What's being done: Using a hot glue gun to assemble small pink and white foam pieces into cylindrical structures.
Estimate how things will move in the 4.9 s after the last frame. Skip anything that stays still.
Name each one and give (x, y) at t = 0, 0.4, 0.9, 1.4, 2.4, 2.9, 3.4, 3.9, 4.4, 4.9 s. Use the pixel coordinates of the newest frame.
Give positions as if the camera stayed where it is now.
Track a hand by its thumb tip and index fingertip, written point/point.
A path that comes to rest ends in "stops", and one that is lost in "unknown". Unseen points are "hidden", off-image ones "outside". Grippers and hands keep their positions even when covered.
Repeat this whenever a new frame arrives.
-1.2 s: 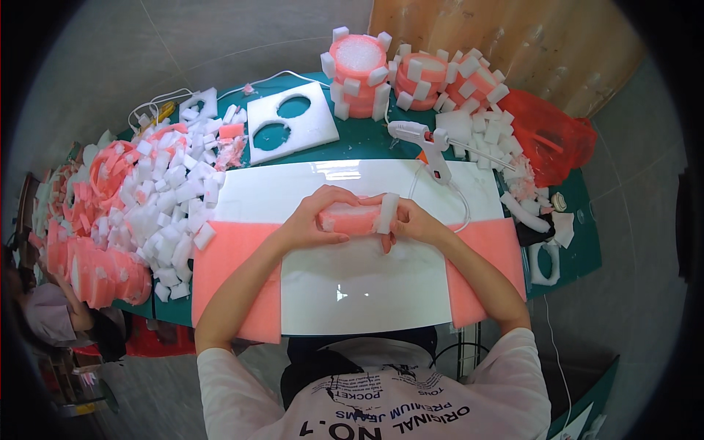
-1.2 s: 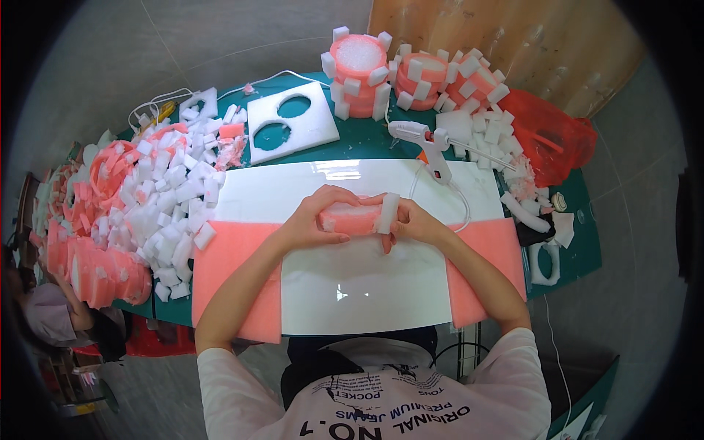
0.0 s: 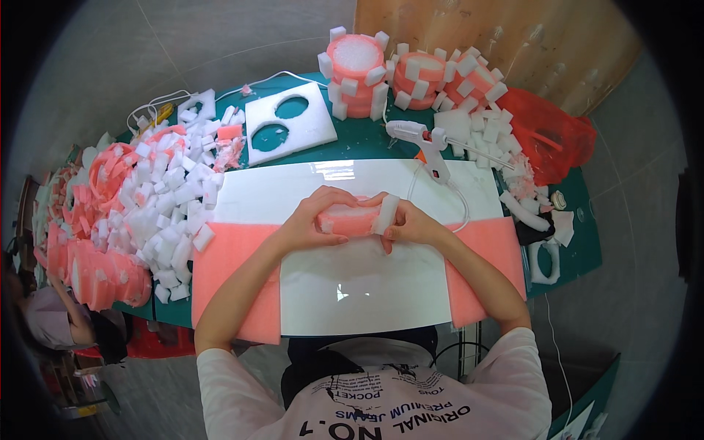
right hand: (383, 236)/(362, 207) (394, 221)/(361, 208) (393, 219)/(363, 209) (393, 217)/(363, 210) (386, 228)/(364, 211) (383, 230)/(363, 211) (386, 229)/(363, 208) (381, 231)/(364, 209) (392, 221)/(362, 206) (391, 217)/(363, 209)

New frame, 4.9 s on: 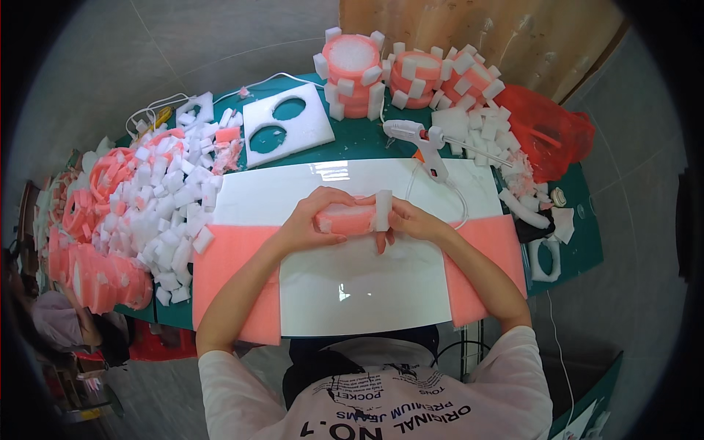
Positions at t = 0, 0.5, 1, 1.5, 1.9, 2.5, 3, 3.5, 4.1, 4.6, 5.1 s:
pink foam ring with white center: (347, 219) (346, 221) (345, 213) (343, 212) (344, 214) (343, 217) (319, 178) (358, 219) (361, 187) (355, 187) (344, 182)
white foam block: (383, 210) (381, 213) (381, 202) (379, 202) (379, 205) (376, 206) (360, 172) (362, 191) (365, 214) (359, 215) (350, 209)
left hand: (342, 240)/(350, 206) (343, 242)/(352, 207) (341, 232)/(347, 200) (340, 230)/(347, 199) (341, 234)/(348, 201) (343, 237)/(349, 203) (308, 199)/(316, 178) (330, 232)/(353, 227) (339, 206)/(329, 165) (336, 204)/(329, 169) (326, 196)/(318, 166)
right hand: (389, 217)/(361, 209) (387, 210)/(361, 210) (382, 207)/(396, 169) (379, 223)/(381, 186) (376, 229)/(383, 191) (376, 227)/(380, 192) (397, 185)/(398, 165) (384, 189)/(374, 176) (388, 193)/(387, 175) (382, 199)/(382, 177) (417, 164)/(431, 167)

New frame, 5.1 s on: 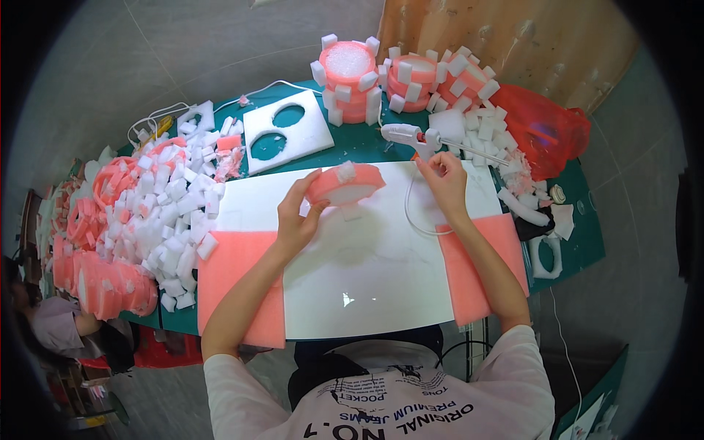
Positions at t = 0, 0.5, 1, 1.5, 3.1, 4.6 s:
pink foam ring with white center: (344, 186) (339, 178) (335, 175) stops
white hot glue gun: (418, 142) (419, 141) (442, 147) (411, 172) (406, 170) (421, 138)
left hand: (327, 200)/(318, 171) (322, 194)/(314, 165) (320, 189)/(308, 162) (321, 190)/(308, 162) (327, 194)/(310, 163) (319, 186)/(303, 159)
right hand: (416, 166)/(430, 169) (420, 167)/(427, 158) (416, 174)/(412, 160) (400, 194)/(396, 185) (395, 196)/(405, 196) (426, 160)/(428, 149)

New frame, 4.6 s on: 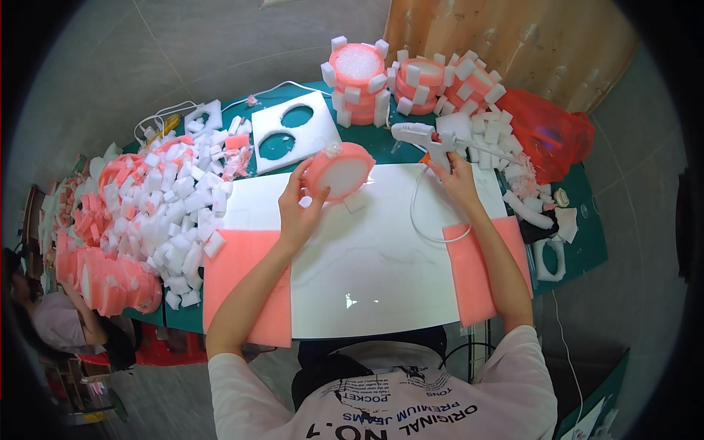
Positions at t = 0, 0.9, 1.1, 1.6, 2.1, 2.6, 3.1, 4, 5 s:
pink foam ring with white center: (339, 173) (342, 176) (361, 193) (365, 188) (367, 186) (368, 185) (368, 186) (367, 186) (360, 187)
white foam block: (354, 202) (354, 204) (365, 222) (367, 221) (368, 219) (368, 218) (369, 218) (367, 219) (362, 220)
pink foam sheet: (248, 285) (248, 285) (248, 285) (248, 285) (248, 285) (248, 285) (251, 280) (272, 283) (253, 283)
left hand: (327, 187)/(311, 159) (330, 191)/(316, 164) (342, 205)/(332, 174) (309, 177)/(321, 160) (323, 179)/(334, 178) (311, 173)/(321, 172) (234, 274)/(203, 253) (252, 293)/(224, 278) (233, 246)/(231, 224)
right hand: (432, 162)/(435, 152) (415, 193)/(424, 176) (388, 208)/(389, 176) (387, 206)/(381, 188) (388, 202)/(381, 179) (388, 202)/(382, 176) (389, 201)/(384, 186) (388, 204)/(383, 182) (386, 204)/(380, 182)

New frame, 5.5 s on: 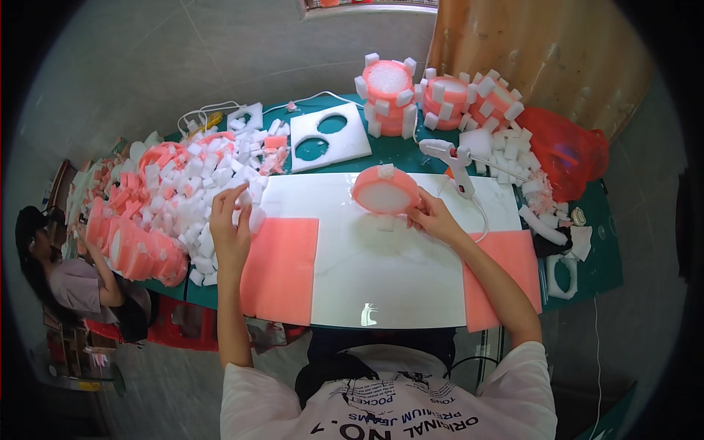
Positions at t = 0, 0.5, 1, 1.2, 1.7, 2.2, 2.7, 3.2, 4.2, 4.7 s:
pink foam ring with white center: (385, 191) (380, 220) (377, 228) (382, 211) (368, 192) (372, 194) (374, 196) (373, 196) (381, 208) (385, 210)
white foam block: (385, 222) (388, 243) (394, 247) (392, 236) (384, 220) (380, 221) (381, 222) (380, 221) hidden hidden
white foam block: (242, 198) (368, 182) (387, 204) (390, 191) (420, 188) (429, 189) (432, 184) (439, 175) (418, 200) (413, 212)
left hand: (245, 210)/(244, 188) (356, 194)/(360, 178) (367, 214)/(379, 206) (362, 206)/(377, 194) (357, 211)/(356, 191) (363, 212)/(360, 191) (366, 213)/(361, 192) (366, 212)/(361, 192) (371, 225)/(376, 200) (373, 229)/(380, 203)
right hand: (405, 210)/(401, 190) (402, 227)/(392, 209) (404, 231)/(392, 219) (406, 222)/(396, 206) (425, 190)/(427, 187) (425, 193)/(438, 186) (426, 192)/(434, 169) (439, 184)/(441, 158) (411, 211)/(421, 187) (402, 228)/(413, 201)

